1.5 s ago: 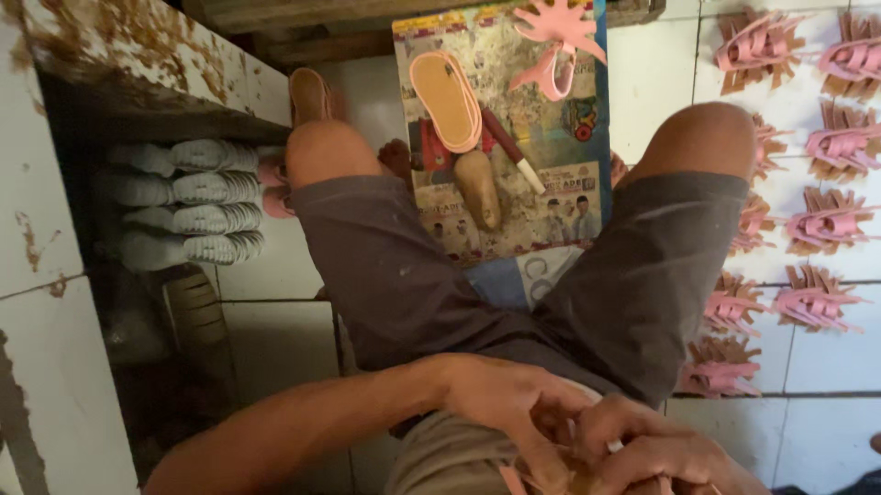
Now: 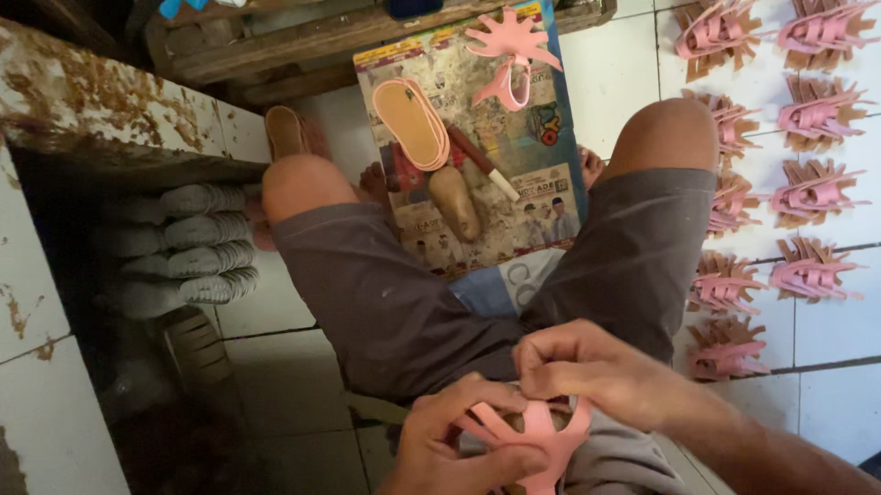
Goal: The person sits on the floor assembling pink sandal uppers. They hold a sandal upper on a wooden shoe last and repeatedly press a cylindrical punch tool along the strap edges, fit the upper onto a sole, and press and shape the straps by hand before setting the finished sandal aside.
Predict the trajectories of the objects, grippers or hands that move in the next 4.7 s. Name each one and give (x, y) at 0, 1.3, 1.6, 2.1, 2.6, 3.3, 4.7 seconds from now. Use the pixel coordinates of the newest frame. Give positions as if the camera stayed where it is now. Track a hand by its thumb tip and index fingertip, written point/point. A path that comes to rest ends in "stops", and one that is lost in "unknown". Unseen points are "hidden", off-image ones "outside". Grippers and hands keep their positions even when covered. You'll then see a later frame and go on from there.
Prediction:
pink sandal on a wooden shoe last: (531, 440) (523, 444) (495, 435) (490, 437) (505, 463) (505, 441) (555, 447)
left hand: (533, 459)/(521, 412) (524, 467)/(517, 407) (469, 439)/(471, 403) (465, 442)/(466, 404) (508, 466)/(505, 416) (496, 447)/(497, 406) (520, 416)/(525, 421)
right hand: (527, 386)/(547, 400) (586, 397)/(535, 397) (544, 416)/(515, 395) (528, 400)/(526, 405) (537, 449)/(440, 365) (535, 392)/(538, 400) (602, 459)/(565, 408)

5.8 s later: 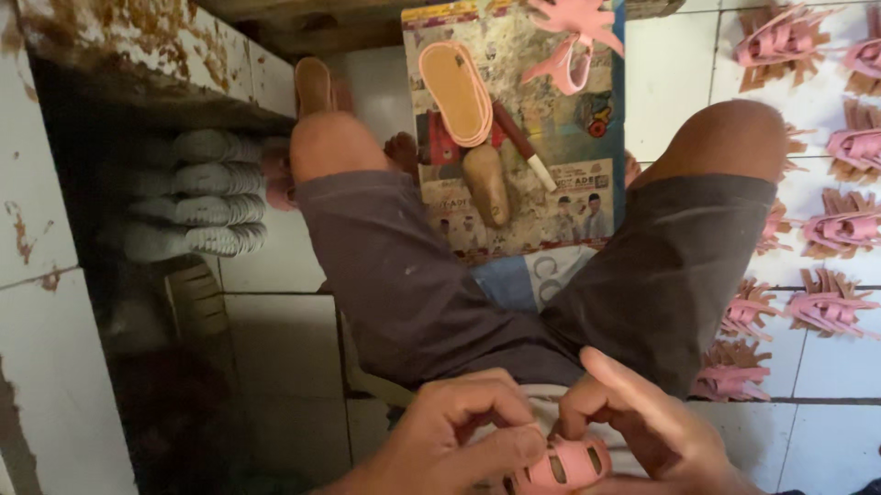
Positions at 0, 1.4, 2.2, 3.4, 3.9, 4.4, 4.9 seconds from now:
pink sandal on a wooden shoe last: (559, 466) (524, 280) (530, 290) (528, 268) (525, 283) (511, 278) (533, 190)
left hand: (529, 445)/(521, 449) (503, 269)/(527, 251) (531, 288)/(514, 245) (510, 260)/(498, 219) (500, 284)/(485, 235) (479, 268)/(485, 236) (554, 244)/(535, 238)
right hand: outside/(594, 362) (546, 337)/(582, 276) (555, 361)/(573, 296) (551, 329)/(587, 264) (551, 340)/(589, 289) (539, 328)/(568, 280) (605, 228)/(583, 212)

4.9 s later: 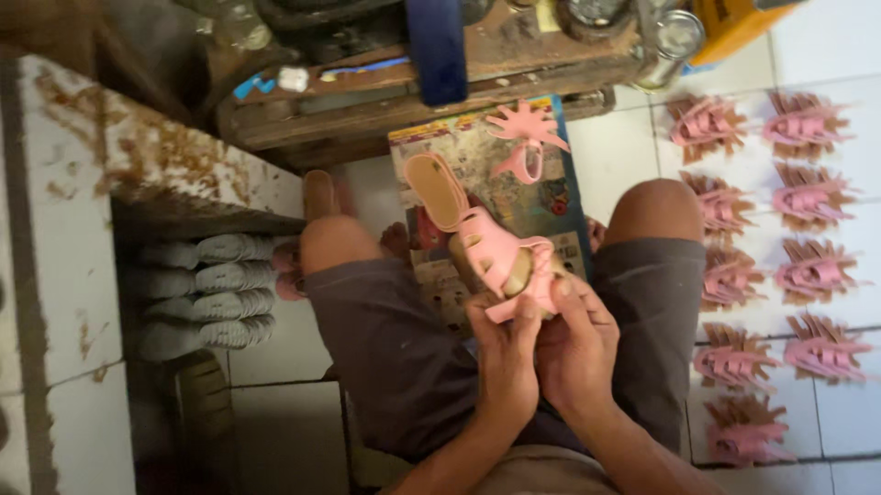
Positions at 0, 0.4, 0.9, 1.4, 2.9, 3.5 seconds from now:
pink sandal on a wooden shoe last: (504, 264) (521, 255) (381, 306) (392, 303) (395, 307) (412, 312)
left hand: (528, 308)/(513, 305) (520, 312)/(492, 313) (391, 319)/(373, 314) (394, 305)/(377, 303) (396, 308)/(385, 302) (405, 342)/(387, 311)
right hand: (566, 290)/(546, 279) (561, 305)/(548, 291) (408, 317)/(382, 280) (389, 291)/(392, 286) (397, 300)/(396, 290) (406, 331)/(412, 250)

